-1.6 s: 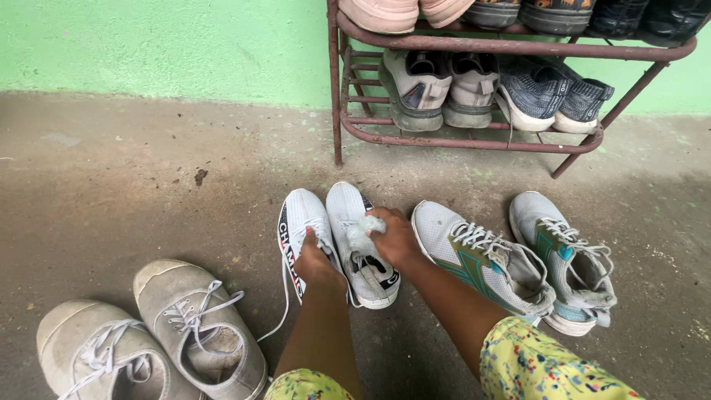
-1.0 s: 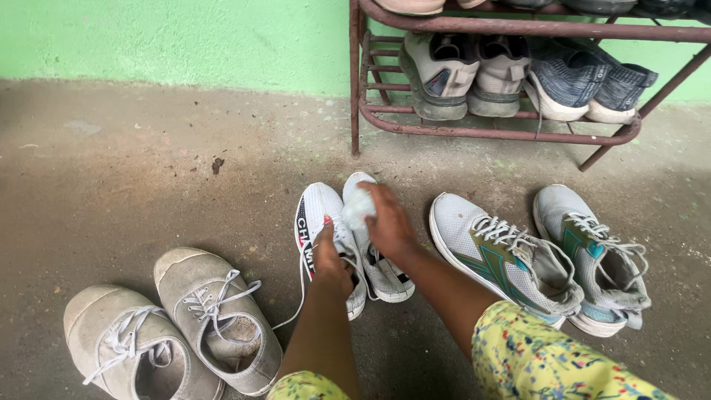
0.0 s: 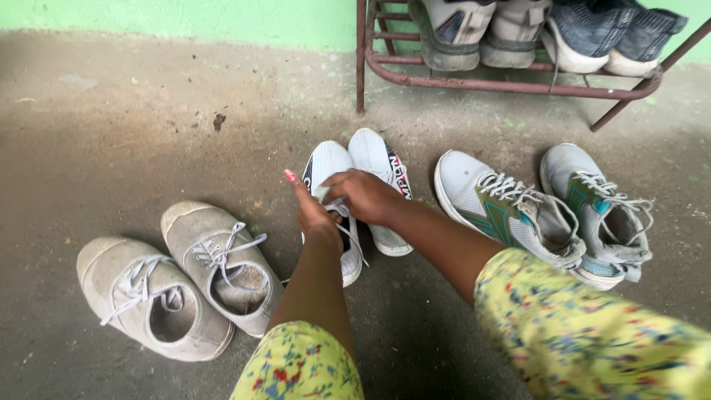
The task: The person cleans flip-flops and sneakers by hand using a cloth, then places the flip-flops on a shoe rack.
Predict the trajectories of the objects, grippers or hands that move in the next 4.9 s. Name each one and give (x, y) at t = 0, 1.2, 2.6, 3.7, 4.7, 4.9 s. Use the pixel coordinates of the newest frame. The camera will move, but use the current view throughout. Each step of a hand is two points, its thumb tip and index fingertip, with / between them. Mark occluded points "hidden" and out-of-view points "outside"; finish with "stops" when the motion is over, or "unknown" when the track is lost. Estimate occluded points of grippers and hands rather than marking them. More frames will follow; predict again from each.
white cleaning cloth: (334, 201) (422, 257) (433, 251) (421, 171) (422, 160) (387, 162)
white Champion sneaker: (381, 187) (389, 187) (401, 213) (397, 220) (393, 214) (393, 212)
left hand: (288, 174)/(318, 199) (363, 217)/(367, 209) (389, 231)/(385, 229) (382, 215)/(382, 212) stops
right hand: (345, 194)/(325, 194) (403, 252)/(398, 224) (419, 215)/(428, 225) (440, 184)/(430, 172) (409, 181)/(410, 167) (405, 176)/(404, 171)

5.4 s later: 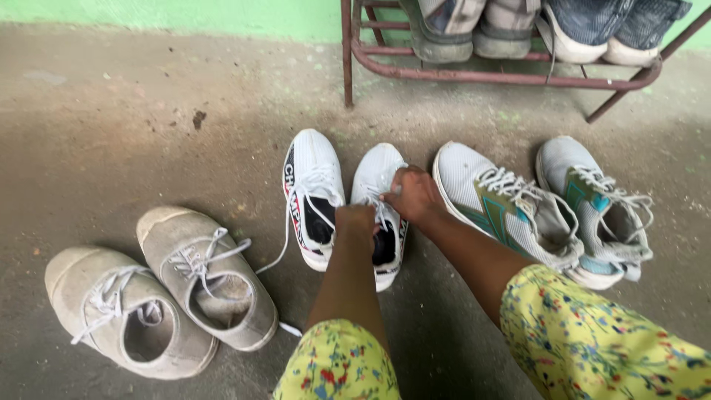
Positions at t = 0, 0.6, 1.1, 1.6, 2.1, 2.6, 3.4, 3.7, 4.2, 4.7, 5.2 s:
white cleaning cloth: (396, 187) (412, 182) (415, 194) (402, 160) (372, 161) (381, 184) (391, 183) (392, 191) (388, 190) (383, 186) (377, 173)
white Champion sneaker: (381, 213) (382, 207) (379, 202) (374, 193) (372, 192) (370, 191) (375, 191) (376, 201) (375, 197) stops
left hand: (373, 207)/(374, 209) (370, 196)/(372, 198) (363, 195)/(360, 194) (357, 191)/(358, 190) (358, 192)/(358, 190) (360, 195)/(361, 191) (353, 189)/(364, 187) (359, 193)/(366, 197) (362, 187)/(366, 191) (357, 190)/(364, 191) (365, 190)/(370, 193)
right hand: (384, 197)/(399, 185) (399, 181)/(404, 158) (424, 199)/(425, 196) (406, 174)/(406, 162) (386, 172)/(377, 156) (396, 193)/(392, 178) (403, 187)/(411, 177) (406, 199)/(414, 188) (388, 189)/(393, 196) (382, 187)/(384, 188) (383, 186)/(385, 169)

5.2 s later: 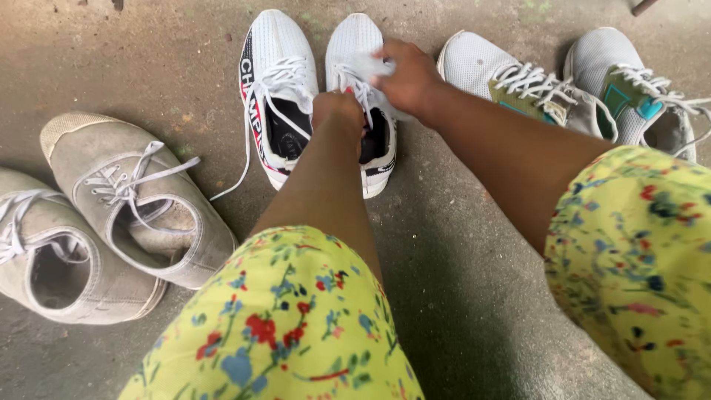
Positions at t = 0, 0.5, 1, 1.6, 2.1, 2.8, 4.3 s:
white cleaning cloth: (369, 69) (411, 138) (406, 124) (388, 81) (389, 94) (385, 75) (403, 136)
white Champion sneaker: (361, 102) (364, 108) (362, 109) (365, 117) (374, 104) (367, 122) (371, 122)
left hand: (352, 94)/(358, 101) (349, 94)/(347, 101) (347, 96)/(350, 100) (352, 102)/(357, 113) (348, 92)/(365, 97) (339, 113)/(352, 125) (354, 131)/(348, 134)
right hand: (376, 87)/(380, 63) (391, 111)/(404, 102) (395, 112)/(416, 111) (394, 79)/(402, 68) (390, 103)/(397, 88) (389, 88)/(404, 73) (397, 137)/(405, 110)

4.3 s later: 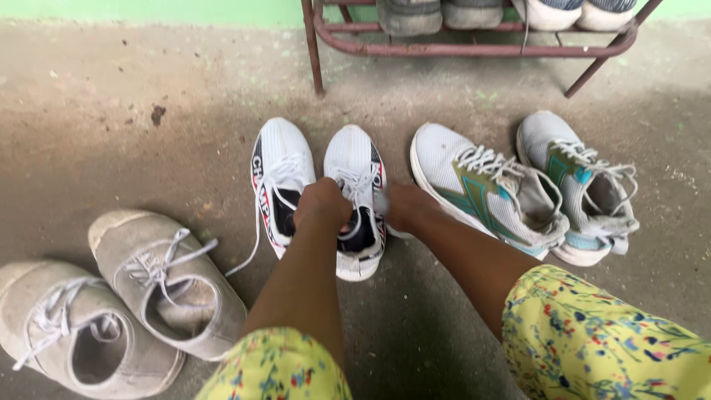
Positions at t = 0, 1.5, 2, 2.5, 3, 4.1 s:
white cleaning cloth: (384, 208) hidden hidden (325, 161) (344, 171) (342, 198)
left hand: (342, 208)/(337, 211) (330, 215)/(338, 205) (331, 212)/(330, 205) (328, 212)/(335, 202) (326, 210)/(338, 199) (340, 237)/(322, 198)
right hand: (379, 209)/(384, 186) (346, 196)/(339, 176) (347, 196)/(337, 185) (353, 186)/(324, 161) (362, 180)/(344, 160) (363, 217)/(346, 207)

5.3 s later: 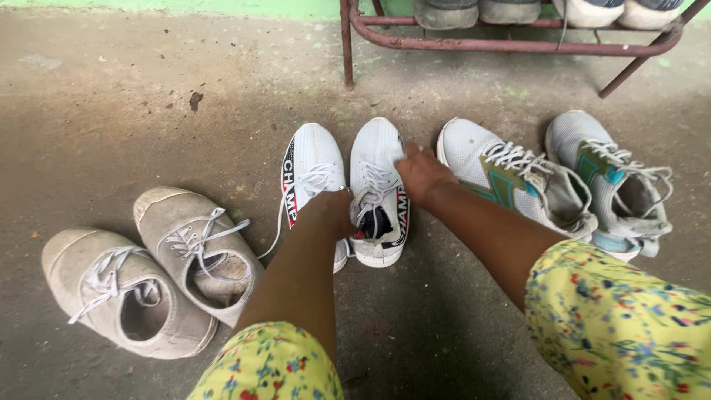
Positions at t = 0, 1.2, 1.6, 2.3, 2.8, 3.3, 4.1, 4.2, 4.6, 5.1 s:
white cleaning cloth: (397, 154) (346, 163) (394, 163) (376, 185) (401, 167) (392, 174) (342, 160) (330, 180) (324, 165) (323, 179)
white Champion sneaker: (313, 183) (313, 183) (313, 183) (313, 183) (313, 183) (313, 183) (319, 205) (321, 207) (311, 198) (317, 195)
left hand: (354, 238)/(346, 206) (365, 235)/(354, 200) (367, 236)/(352, 203) (365, 234)/(348, 211) (362, 237)/(353, 218) (361, 237)/(356, 219) (351, 219)/(335, 210) (315, 203)/(299, 189) (313, 220)/(308, 217) (312, 213)/(310, 208)
right hand: (408, 180)/(402, 173) (369, 180)/(350, 166) (406, 176)/(393, 168) (386, 193)/(374, 186) (434, 188)/(402, 174) (399, 181)/(400, 167) (360, 166)/(342, 140) (355, 175)/(325, 169) (328, 174)/(328, 167) (332, 181)/(326, 183)

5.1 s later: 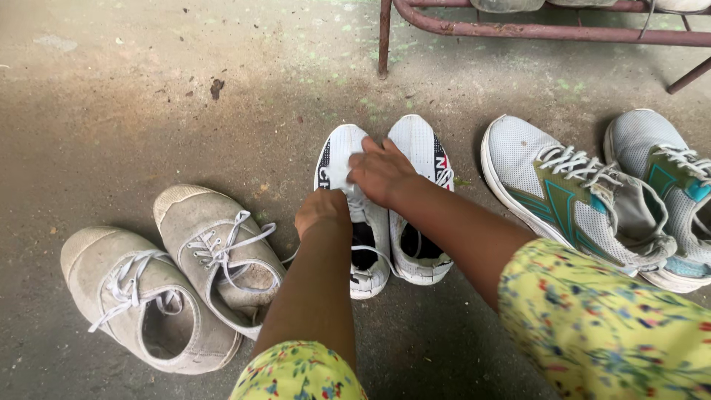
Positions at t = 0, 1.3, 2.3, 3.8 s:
white cleaning cloth: (351, 181) hidden (319, 186) (386, 165)
left hand: (337, 219)/(335, 212) (336, 217)/(332, 208) (335, 207)/(330, 201) (334, 236)/(327, 220)
right hand: (362, 184)/(354, 186) (360, 216)/(347, 211) (355, 217)/(330, 205) (407, 187)/(387, 179)

